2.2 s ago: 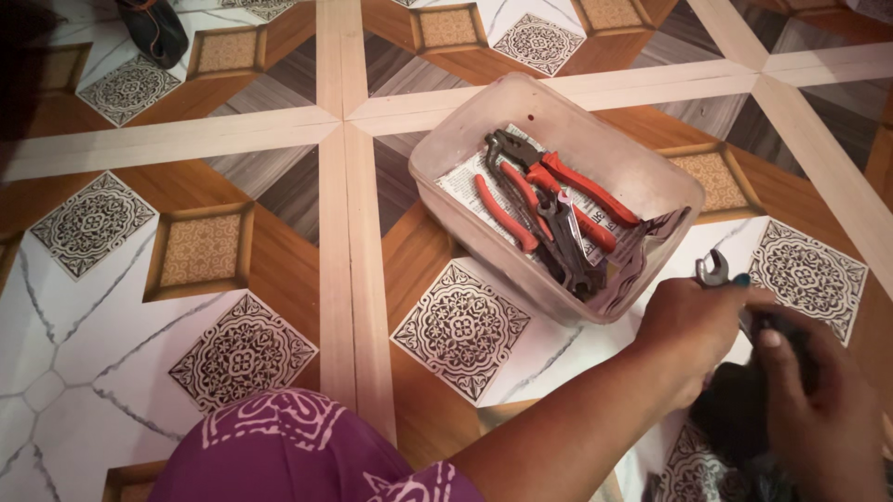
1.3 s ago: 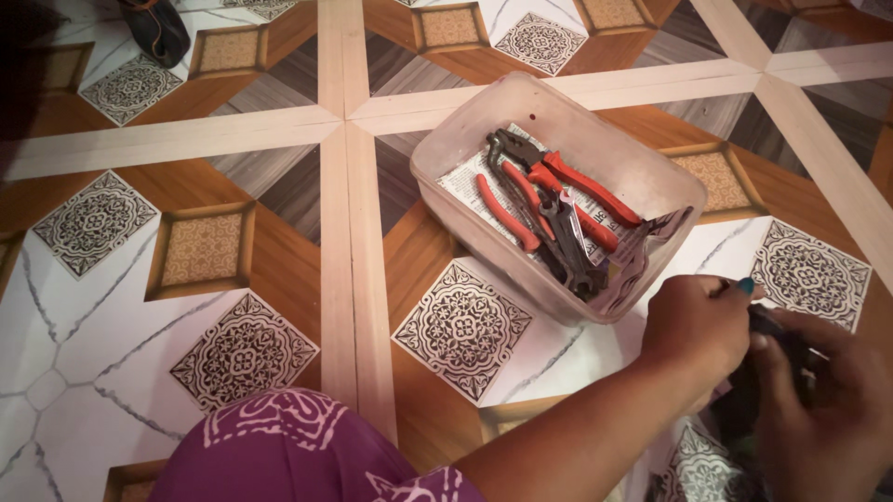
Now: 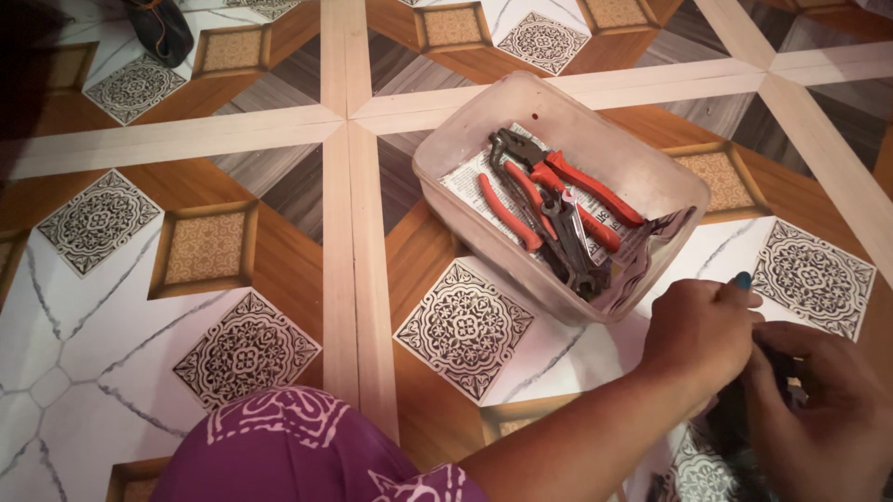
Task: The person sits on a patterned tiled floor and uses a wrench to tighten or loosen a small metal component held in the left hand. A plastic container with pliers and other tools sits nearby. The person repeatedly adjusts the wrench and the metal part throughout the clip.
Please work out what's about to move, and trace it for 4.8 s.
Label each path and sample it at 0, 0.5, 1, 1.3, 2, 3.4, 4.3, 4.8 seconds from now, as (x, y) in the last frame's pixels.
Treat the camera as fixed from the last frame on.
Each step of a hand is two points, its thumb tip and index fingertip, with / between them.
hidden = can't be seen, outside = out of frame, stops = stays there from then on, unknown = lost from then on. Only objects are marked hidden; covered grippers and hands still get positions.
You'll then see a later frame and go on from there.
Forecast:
silver open-ended wrench: (756, 337) (746, 313) (740, 299) (711, 277) (766, 339) (769, 335) (791, 347) (777, 334)
black cloth: (734, 411) (754, 416) (748, 416) (746, 424) (775, 408) (774, 411) (776, 435) (786, 413)
left hand: (749, 283)/(762, 309) (726, 244)/(742, 268) (738, 245)/(741, 248) (710, 257)/(720, 250) (737, 377)/(743, 378) (768, 362)/(766, 345) (752, 366)/(754, 364) (777, 351)/(772, 379)
right hand: (750, 353)/(766, 344) (781, 344)/(800, 350) (779, 346)/(789, 342) (745, 364)/(753, 350) (836, 336)/(820, 315) (861, 343)/(819, 335) (864, 355)/(831, 354) (881, 349)/(835, 325)

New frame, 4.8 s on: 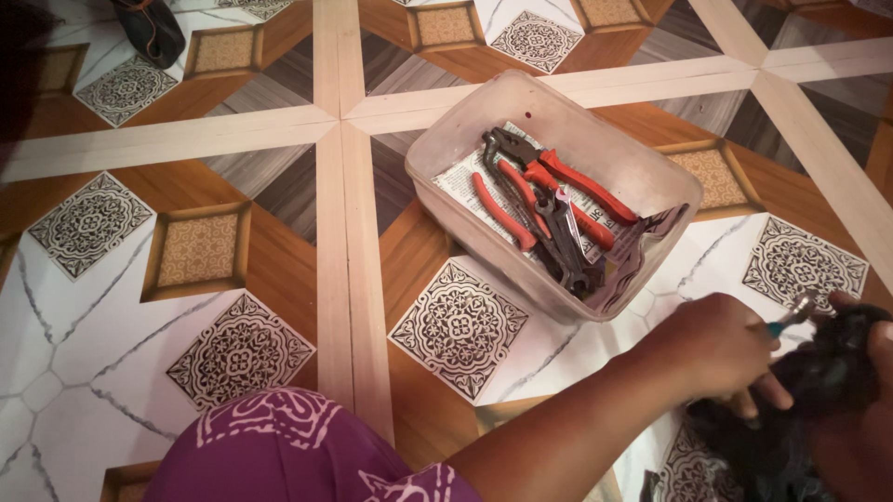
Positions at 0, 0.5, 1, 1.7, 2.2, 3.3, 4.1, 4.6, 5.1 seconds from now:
silver open-ended wrench: (774, 329) (783, 342) (746, 333) (710, 303) (745, 358) (710, 304) (725, 314) (726, 315) (758, 370)
black cloth: (784, 407) (773, 424) (746, 423) (703, 423) (746, 426) (691, 428) (697, 429) (698, 431) (756, 434)
left hand: (775, 346)/(770, 374) (779, 361)/(792, 391) (761, 307)/(769, 343) (719, 291)/(728, 278) (769, 297)/(786, 343) (716, 282)/(731, 268) (733, 285)/(779, 307) (731, 289)/(779, 309) (782, 313)/(802, 356)
right hand: (879, 343)/(832, 319) (829, 329)/(826, 335) (761, 336)/(782, 330) (710, 373)/(713, 336) (770, 343)/(780, 321) (707, 384)/(720, 359) (725, 371)/(740, 348) (718, 379)/(737, 358) (802, 339)/(827, 331)

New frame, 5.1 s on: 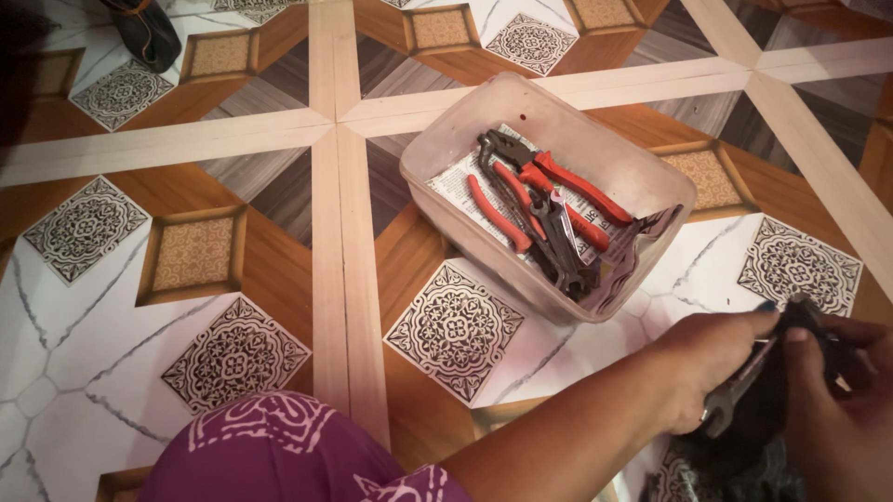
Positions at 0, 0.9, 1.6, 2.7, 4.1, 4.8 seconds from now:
silver open-ended wrench: (752, 368) (728, 301) (746, 311) (792, 358) (798, 359) (783, 347)
black cloth: (749, 432) (711, 427) (758, 417) (774, 421) (771, 424) (775, 418)
left hand: (775, 312)/(795, 355) (739, 305)/(748, 294) (741, 326)/(754, 318) (772, 381)/(772, 373) (782, 371)/(760, 397) (772, 360)/(751, 375)
right hand: (795, 337)/(819, 330) (729, 357)/(739, 348) (828, 350)/(824, 337) (819, 368)/(825, 343) (842, 360)/(812, 354) (816, 368)/(823, 339)

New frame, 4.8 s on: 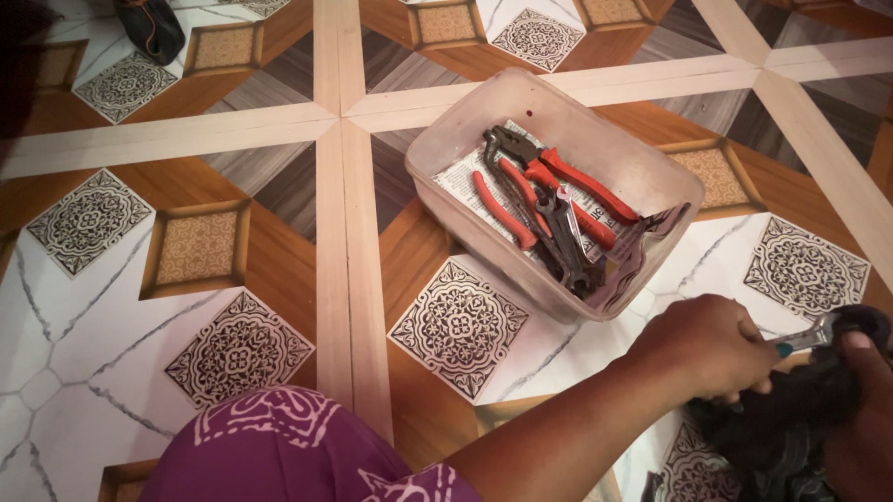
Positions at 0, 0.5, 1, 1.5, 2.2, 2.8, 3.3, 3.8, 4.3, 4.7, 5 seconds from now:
silver open-ended wrench: (788, 344) (780, 346) (786, 353) (776, 337) (782, 333) (776, 330) (769, 325) (778, 341) (765, 320) (777, 337) (770, 329)
black cloth: (779, 416) (776, 419) (776, 419) (757, 422) (804, 424) (760, 418) (744, 426) (764, 424) (732, 428) (758, 431) (733, 430)
left hand: (778, 358)/(757, 373) (773, 365)/(770, 381) (783, 375)/(768, 389) (766, 361)/(755, 380) (778, 352)/(774, 373) (765, 348)/(755, 378) (770, 337)/(743, 375) (767, 351)/(745, 387) (758, 303)/(728, 355) (768, 363)/(750, 377) (766, 352)/(732, 380)
right hand: (821, 366)/(828, 337) (858, 346)/(786, 350) (853, 341)/(803, 334) (809, 337)/(819, 335) (857, 347)/(838, 330) (822, 341)/(824, 319) (782, 342)/(784, 321) (812, 335)/(815, 326) (762, 351)/(772, 328) (798, 339)/(804, 320) (769, 349)/(779, 326)

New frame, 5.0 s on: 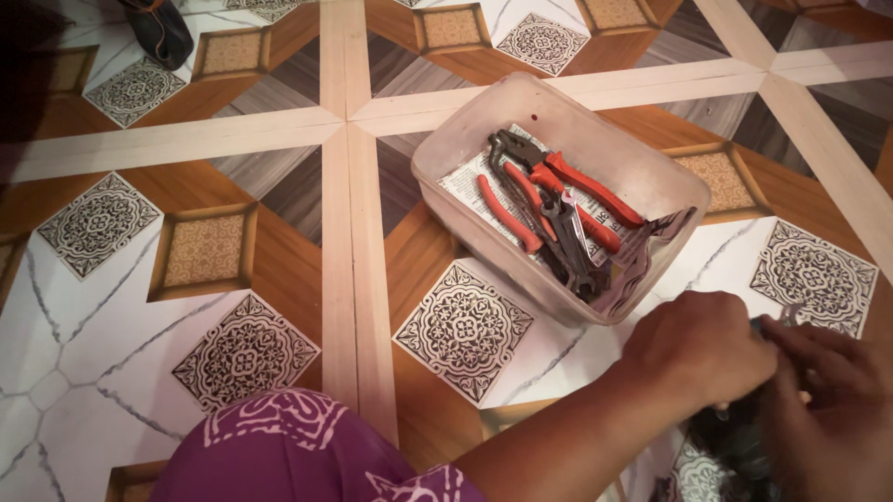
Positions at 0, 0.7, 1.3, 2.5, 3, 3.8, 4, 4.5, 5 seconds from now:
silver open-ended wrench: (767, 329) (761, 322) (772, 345) (764, 344) (734, 297) (755, 306) (751, 313) (762, 332) (728, 318)
black cloth: (731, 430) (727, 426) (776, 416) (753, 424) (714, 412) (754, 433) (739, 430) (737, 432) (730, 416)
left hand: (763, 351)/(730, 380) (753, 344)/(721, 360) (751, 369)/(735, 363) (742, 366)/(758, 354) (725, 297)/(725, 310) (742, 272)/(743, 276) (743, 268)/(744, 276) (784, 287)/(784, 243) (728, 292)/(715, 267)
right hand: (767, 349)/(776, 326) (762, 348)/(764, 323) (836, 349)/(816, 336) (796, 348)/(821, 327) (734, 345)/(754, 315) (792, 375)/(793, 350) (800, 356)/(774, 339) (801, 337)/(794, 321) (755, 356)/(757, 326)

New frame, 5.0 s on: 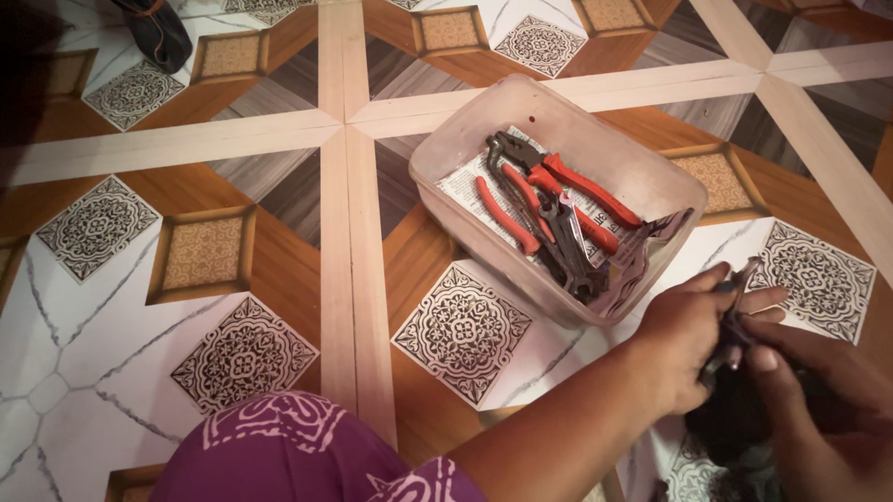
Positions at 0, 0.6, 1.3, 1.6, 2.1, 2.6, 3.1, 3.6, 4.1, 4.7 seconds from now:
silver open-ended wrench: (731, 318) (757, 359) (748, 329) (755, 340) (751, 331) (750, 334) (751, 332) (756, 339) (777, 364) (746, 340)
black cloth: (733, 416) (764, 423) (739, 424) (743, 424) (736, 425) (733, 425) (727, 423) (733, 425) (776, 434) (734, 431)
left hand: (731, 292)/(718, 267) (788, 327)/(811, 311) (757, 309)/(791, 292) (768, 320)/(803, 295) (751, 311)/(782, 298) (756, 312)/(795, 294) (775, 298)/(805, 296) (776, 309)/(806, 306) (800, 336)/(823, 311) (758, 308)/(776, 270)
right hand: (758, 355)/(760, 326) (802, 333)/(805, 326) (757, 367)/(777, 326) (776, 357)/(780, 336) (755, 359)/(763, 344) (757, 369)/(763, 351) (760, 368)/(778, 350) (769, 359)/(783, 347) (841, 342)/(838, 328) (757, 348)/(770, 334)

